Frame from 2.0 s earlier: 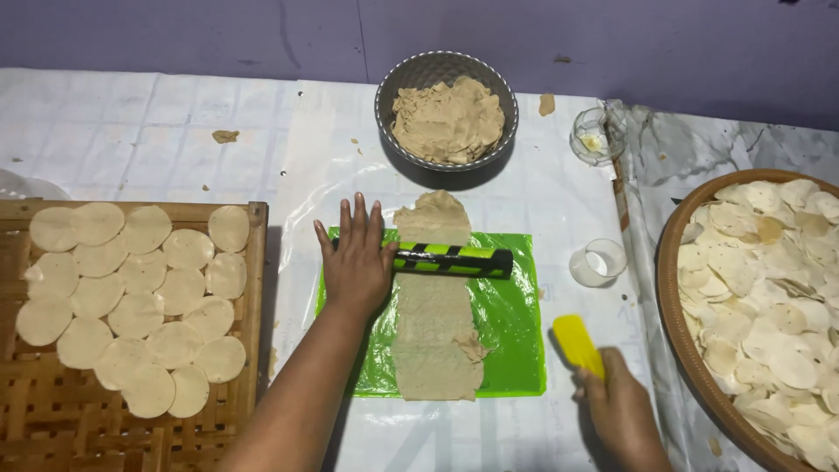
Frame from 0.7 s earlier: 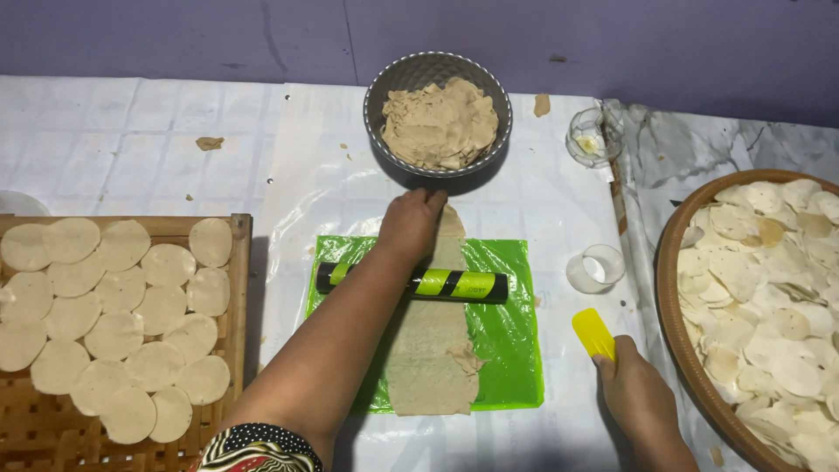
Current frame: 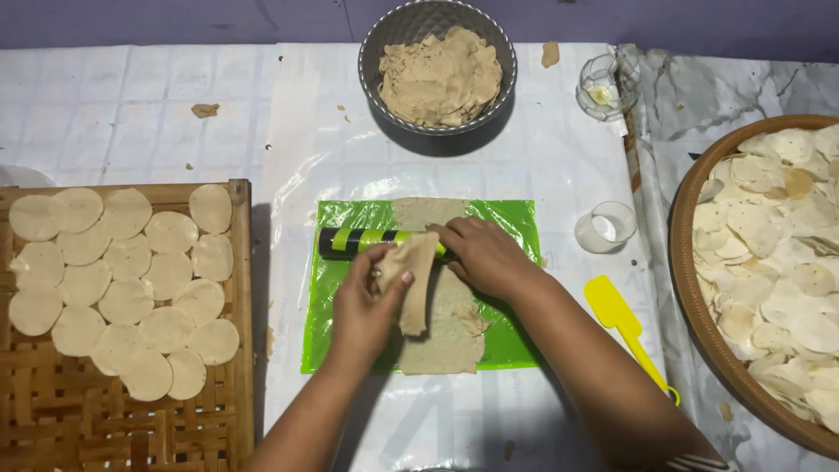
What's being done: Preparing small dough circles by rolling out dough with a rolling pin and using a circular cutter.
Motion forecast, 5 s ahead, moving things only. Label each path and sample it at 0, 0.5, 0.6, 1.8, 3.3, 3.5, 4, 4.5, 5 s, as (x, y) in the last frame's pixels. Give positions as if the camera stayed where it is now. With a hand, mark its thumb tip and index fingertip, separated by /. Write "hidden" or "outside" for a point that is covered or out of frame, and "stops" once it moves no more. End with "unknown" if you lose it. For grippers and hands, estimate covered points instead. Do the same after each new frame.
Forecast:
green and black striped rolling pin: (413, 244) (528, 228) (560, 255) (459, 315) (459, 302) (454, 330) (440, 383) (453, 318) (457, 271)
trimmed dough scrap: (410, 277) (473, 298) (475, 300) (480, 289) hidden hidden hidden hidden hidden
left hand: (407, 276)/(389, 247) (481, 295)/(459, 284) (482, 301)/(453, 282) (429, 305)/(419, 269) (431, 233)/(401, 199) (419, 280)/(405, 239) (407, 393)/(398, 353) (414, 320)/(401, 276) (430, 232)/(414, 201)
right hand: (452, 265)/(435, 232) (571, 291)/(576, 235) (594, 320)/(601, 262) (491, 312)/(515, 275) (502, 235)/(520, 215) (489, 281)/(503, 249) (493, 400)/(516, 359) (484, 348)/(518, 299) (480, 249)/(502, 213)

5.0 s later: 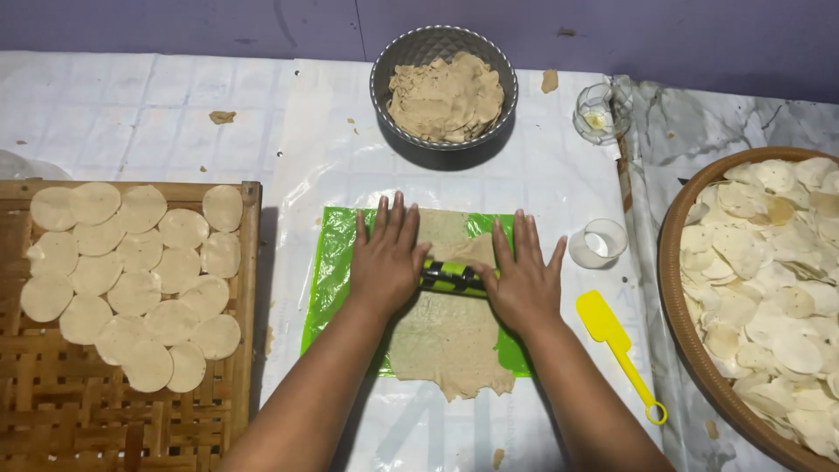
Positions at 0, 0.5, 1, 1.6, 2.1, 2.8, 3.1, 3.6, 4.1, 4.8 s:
green and black striped rolling pin: (454, 277) (454, 262) (451, 255) (456, 238) (443, 289) (440, 277) (446, 234) (440, 226) (441, 181) (434, 283)
left hand: (429, 238)/(414, 209) (424, 274)/(420, 238) (428, 238)/(412, 209) (432, 259)/(432, 221) (411, 289)/(406, 254) (407, 275)/(393, 240) (416, 185)/(398, 158) (408, 230)/(390, 198) (403, 202)/(394, 166) (408, 246)/(397, 216)
right hand: (476, 256)/(498, 224) (481, 279)/(489, 244) (473, 246)/(502, 218) (504, 200)/(528, 167) (467, 296)/(496, 262) (460, 288)/(494, 249) (468, 196)/(485, 173) (459, 243)/(492, 208) (496, 148)/(493, 148) (457, 250)/(473, 224)

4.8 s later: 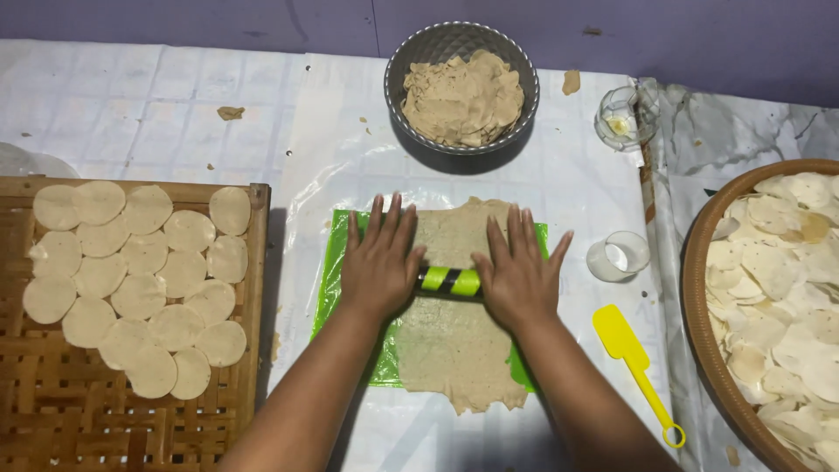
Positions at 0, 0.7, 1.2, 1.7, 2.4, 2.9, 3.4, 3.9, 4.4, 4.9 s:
green and black striped rolling pin: (450, 282) (445, 276) (451, 255) (441, 299) (455, 201) (455, 202) (454, 234) (455, 242) (448, 287) (452, 319)
left hand: (425, 243)/(413, 211) (416, 244)/(401, 213) (420, 208)/(401, 177) (387, 329)/(383, 291) (393, 153)/(380, 116) (381, 168)/(398, 136) (411, 204)/(397, 179) (414, 216)/(399, 181) (422, 211)/(412, 176) (415, 287)/(400, 246)
right hand: (475, 249)/(491, 221) (473, 257)/(500, 226) (477, 209)/(501, 178) (495, 323)/(499, 289) (516, 136)/(525, 137) (500, 228)/(503, 192) (490, 216)/(515, 192) (484, 250)/(502, 215) (496, 245)/(514, 225) (492, 281)/(514, 255)

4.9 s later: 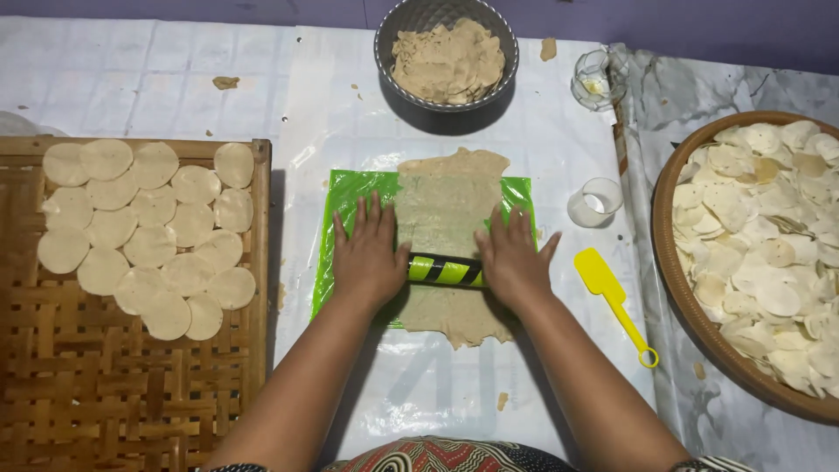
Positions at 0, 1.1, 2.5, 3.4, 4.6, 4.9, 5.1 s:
green and black striped rolling pin: (443, 271) (431, 334) (415, 240) (364, 246) stops
yellow spatula: (615, 304) (615, 304) (619, 315) (579, 351) (509, 407) (492, 411) (556, 383)
trimmed dough scrap: hidden hidden (464, 359) (464, 359) (437, 356) (421, 355) (443, 334)
left hand: (406, 242)/(390, 206) (410, 367)/(410, 324) (390, 301)/(368, 271) (382, 330)/(381, 309) (420, 368)/(418, 356) (425, 374)/(424, 357) (441, 347)/(444, 319)
right hand: (478, 232)/(497, 212) (484, 361)/(475, 317) (613, 315)/(609, 286) (562, 346)/(553, 349) (501, 396)/(504, 397) (484, 403)/(481, 406) (550, 379)/(547, 363)

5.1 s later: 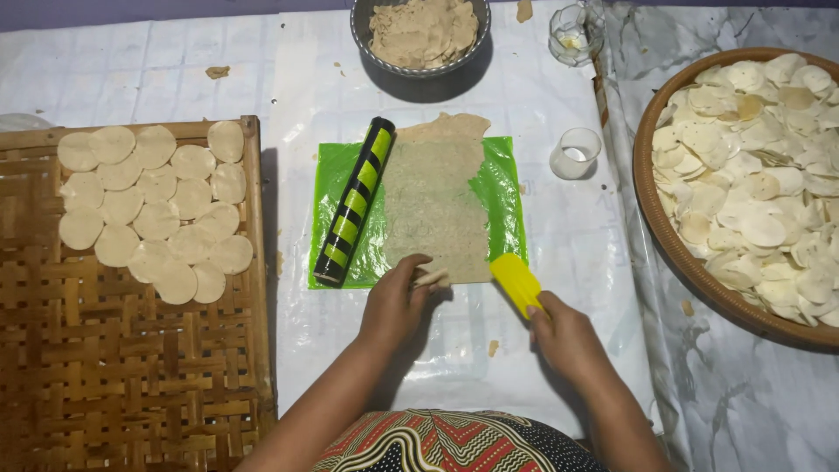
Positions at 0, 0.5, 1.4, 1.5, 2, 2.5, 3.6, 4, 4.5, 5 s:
green and black striped rolling pin: (355, 202) (355, 202) (330, 183) (331, 184) (344, 191) (344, 191) (340, 193) (356, 185) (468, 255) (461, 241)
yellow spatula: (539, 313) (576, 290) (423, 118) (451, 115) (539, 117) (590, 247) (602, 253) stops
trimmed dough scrap: (431, 278) (481, 257) (479, 252) (479, 252) (479, 252) (479, 252) (479, 252) (479, 252) hidden hidden
trimmed dough scrap: hidden (392, 127) (392, 127) (392, 127) (448, 129) (461, 127) (486, 206) (487, 187) stops
left hand: (428, 286)/(429, 260) (475, 242)/(477, 232) (350, 189)/(349, 166) (354, 189)/(350, 167) (426, 141)/(435, 113) (440, 128)/(435, 130) (361, 227)/(331, 202) (344, 242)/(315, 214) (439, 267)/(436, 226) (433, 222)/(420, 197)
right hand: (535, 312)/(533, 302) (570, 292)/(568, 299) (413, 130)/(417, 135) (442, 122)/(445, 133) (532, 127)/(531, 132) (587, 254)/(591, 248) (496, 198)/(502, 178) (520, 201)/(523, 187) (497, 260)/(511, 224) (486, 225)/(509, 191)

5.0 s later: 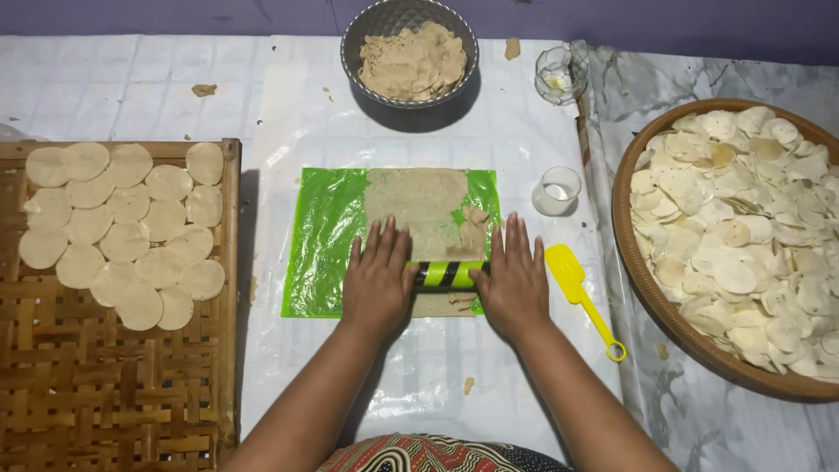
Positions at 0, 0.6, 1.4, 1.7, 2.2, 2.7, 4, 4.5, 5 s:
green and black striped rolling pin: (446, 275) (447, 297) (435, 230) (448, 257) (443, 253) (443, 268) (453, 312) (458, 269) (458, 216)
clear plastic cup cutter: (556, 191) (556, 191) (556, 191) (556, 191) (556, 191) (556, 191) (557, 191) (591, 196) (591, 196)
left hand: (417, 260)/(406, 232) (429, 312)/(417, 271) (414, 206)/(400, 190) (428, 260)/(415, 227) (421, 249)/(412, 217) (406, 222)/(389, 189) (408, 323)/(401, 287) (419, 287)/(411, 254) (431, 195)/(411, 175)
right hand: (471, 264)/(496, 230) (481, 317)/(498, 272) (453, 193)/(472, 169) (472, 257)/(499, 218) (466, 261)/(492, 219) (472, 216)/(480, 188) (524, 187)/(534, 168) (494, 301)/(490, 251) (477, 193)/(489, 171)

